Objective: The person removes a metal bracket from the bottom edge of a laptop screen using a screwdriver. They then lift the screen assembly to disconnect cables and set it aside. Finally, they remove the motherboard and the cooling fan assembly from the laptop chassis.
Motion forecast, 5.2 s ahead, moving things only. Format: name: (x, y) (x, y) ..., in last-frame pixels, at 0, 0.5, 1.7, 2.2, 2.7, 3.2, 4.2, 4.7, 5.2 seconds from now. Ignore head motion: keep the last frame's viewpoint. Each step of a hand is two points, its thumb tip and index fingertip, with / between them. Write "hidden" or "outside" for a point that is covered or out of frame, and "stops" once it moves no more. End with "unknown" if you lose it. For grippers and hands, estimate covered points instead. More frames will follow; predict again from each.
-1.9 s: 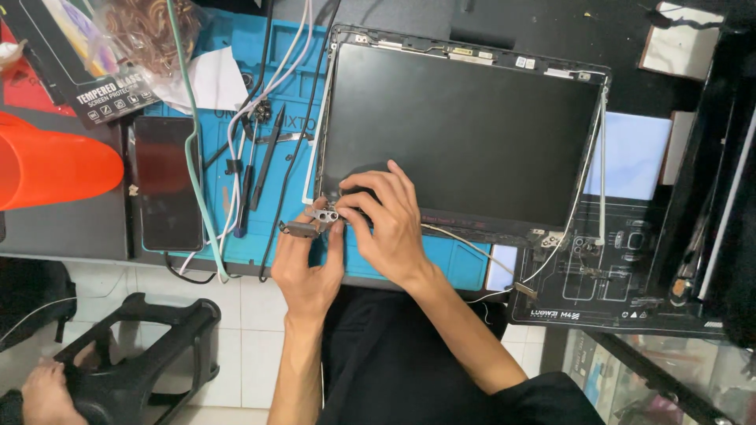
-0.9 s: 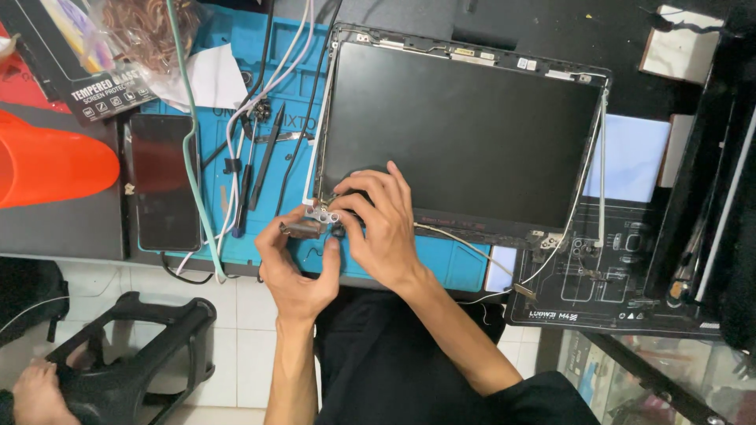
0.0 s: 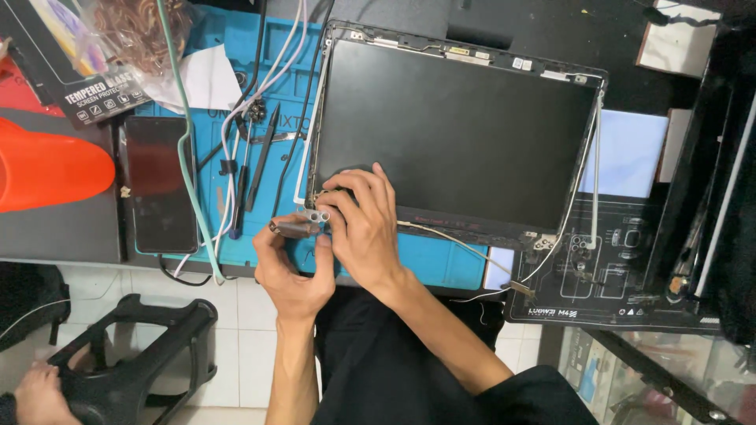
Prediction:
left hand: (324, 235)/(289, 217) (319, 228)/(295, 216) (315, 225)/(303, 221) (314, 224)/(301, 226) (311, 224)/(299, 225) (310, 224)/(297, 226) (312, 223)/(300, 225) (316, 223)/(306, 220) (308, 223)/(294, 221)
right hand: (324, 209)/(324, 203) (328, 206)/(326, 201) (332, 208)/(335, 204) (335, 206)/(338, 205) (345, 204)/(345, 200) (348, 198)/(351, 195) (343, 213)/(350, 205) (346, 213)/(344, 207) (339, 215)/(342, 207)

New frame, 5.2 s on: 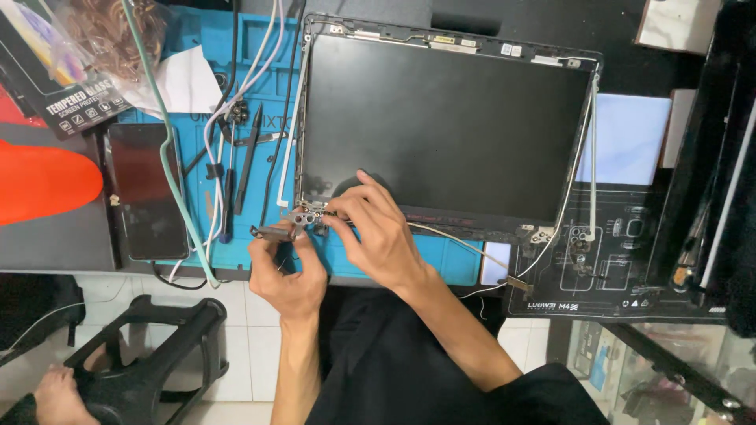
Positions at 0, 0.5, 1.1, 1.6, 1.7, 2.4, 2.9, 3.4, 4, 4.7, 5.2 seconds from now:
right hand: (329, 217)/(331, 209) (317, 217)/(313, 209) (310, 211)/(308, 193) (320, 222)/(310, 189) (322, 224)/(309, 188) (348, 233)/(349, 224) (358, 231)/(353, 211) (352, 219)/(350, 204) (336, 212)/(336, 201) (317, 205)/(319, 193) (311, 216)/(309, 193)

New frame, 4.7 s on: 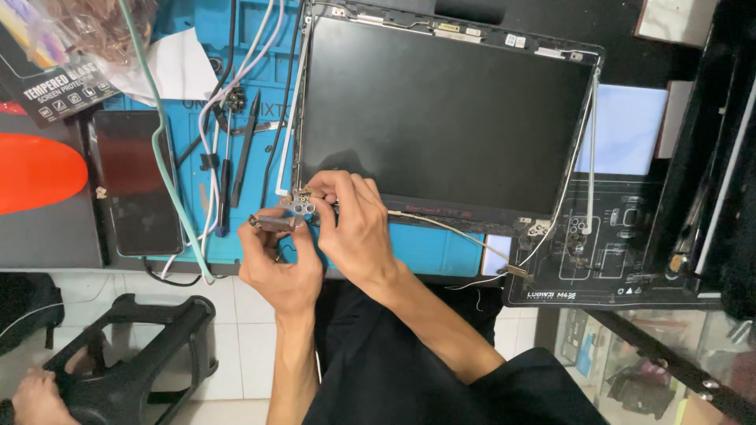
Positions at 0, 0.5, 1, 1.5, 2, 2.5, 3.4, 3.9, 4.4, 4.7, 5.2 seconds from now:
metal hinge bracket with long arm: (289, 214) (292, 214) (290, 215) (287, 217) (287, 221) (286, 221) (315, 224) stops
laptop screen assembly: (444, 117) (444, 117) (444, 117) (444, 117) (444, 117) (444, 117) (444, 117) (444, 117) (438, 146) (447, 142) (447, 142)
left hand: (298, 217)/(278, 215) (298, 217)/(280, 215) (295, 219)/(281, 217) (304, 225)/(281, 218) (330, 238)/(321, 211) (306, 233)/(299, 208) (376, 272)/(381, 269) (367, 212)/(338, 170) (368, 205)/(330, 170) (394, 210)/(362, 171) outside
right hand: (315, 197)/(317, 185) (308, 209)/(306, 185) (316, 209)/(303, 183) (356, 232)/(359, 226) (439, 218)/(440, 208) (439, 219)/(439, 210) (495, 253)/(501, 260) (672, 277)/(686, 264) (582, 237)/(619, 196) (609, 253)/(657, 212) outside

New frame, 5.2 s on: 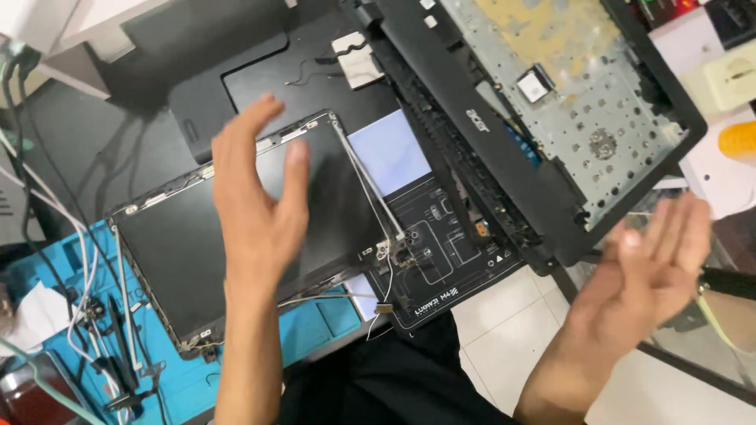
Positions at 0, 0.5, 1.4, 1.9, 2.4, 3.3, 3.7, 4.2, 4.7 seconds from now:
black Acer bezel with keyboard deck: (549, 100) (497, 91) (482, 94) (487, 103) (328, 209) (238, 238) (204, 246) (231, 238) (242, 238)
left hand: (297, 144)/(274, 113) (377, 8)/outside (351, 51)/(339, 17) (331, 74)/(323, 35) (172, 298)/(148, 272) (71, 399)/(46, 381) (84, 386)/(61, 374) (145, 357)/(117, 351) (173, 348)/(129, 345)
right hand: (633, 237)/(716, 210) (571, 219)/(613, 177) (571, 223)/(616, 176) (584, 246)/(638, 194) (474, 256)/(503, 182) (429, 251)/(451, 173) (344, 229)/(337, 163) (349, 215)/(345, 163) (367, 224)/(362, 179)

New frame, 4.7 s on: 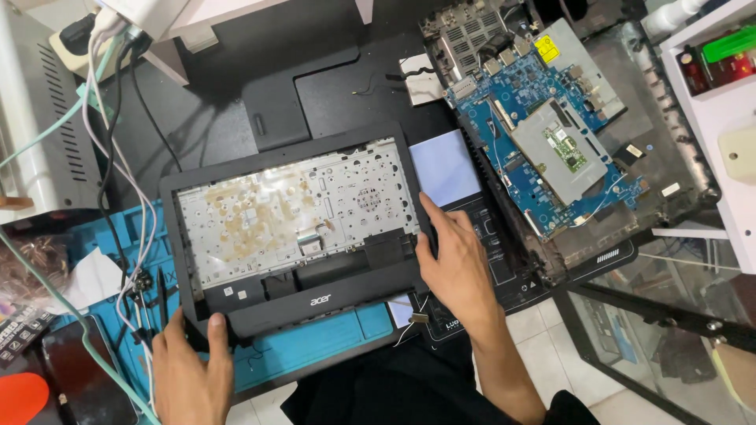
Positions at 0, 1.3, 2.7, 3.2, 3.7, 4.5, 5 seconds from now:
blue motherboard: (541, 139) (550, 152) (388, 164) (300, 195) (301, 225) (317, 230) (317, 230)
silver optical drive with yellow label: (578, 71) (578, 71) (578, 71) (578, 71) (578, 71) (578, 71) (575, 104)
left hand: (218, 319)/(177, 308) (519, 79)/(491, 59) (275, 127)/(272, 134) (220, 198)/(217, 201) (233, 235)/(213, 235) (359, 166)/(336, 131) (541, 90)/(537, 36)
right hand: (424, 236)/(428, 191) (592, 242)/(641, 207) (465, 255)/(502, 187) (374, 221)/(381, 173) (375, 236)/(374, 194) (527, 222)/(571, 171) (625, 188)/(646, 139)

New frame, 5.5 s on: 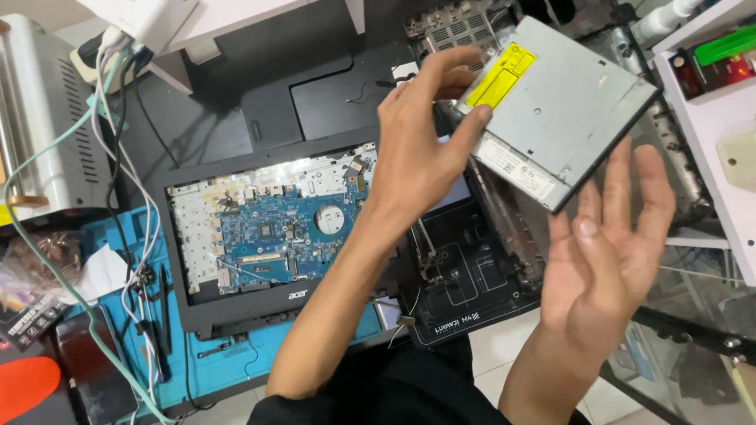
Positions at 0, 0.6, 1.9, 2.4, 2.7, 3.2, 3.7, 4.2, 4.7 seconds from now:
silver optical drive with yellow label: (555, 112) (292, 216) (296, 243) stops
laptop bottom case with vents: (567, 153) (567, 153) (574, 152) (387, 190) (299, 240) (288, 233) (298, 240) stops
left hand: (485, 114)/(475, 55) (263, 237)/(239, 218) (447, 42)/(438, 1) (218, 209)/(204, 196) (176, 301)/(165, 299) (187, 305)/(171, 307) (192, 312)/(188, 329) (198, 311)/(175, 305) (202, 295)/(188, 293)
right hand: (579, 224)/(642, 159) (332, 259)/(343, 205) (631, 265)/(736, 257) (536, 281)/(590, 232) (434, 249)/(431, 204) (408, 220)/(402, 180) (413, 234)/(430, 178) (420, 239)/(427, 191) (413, 246)/(427, 192)

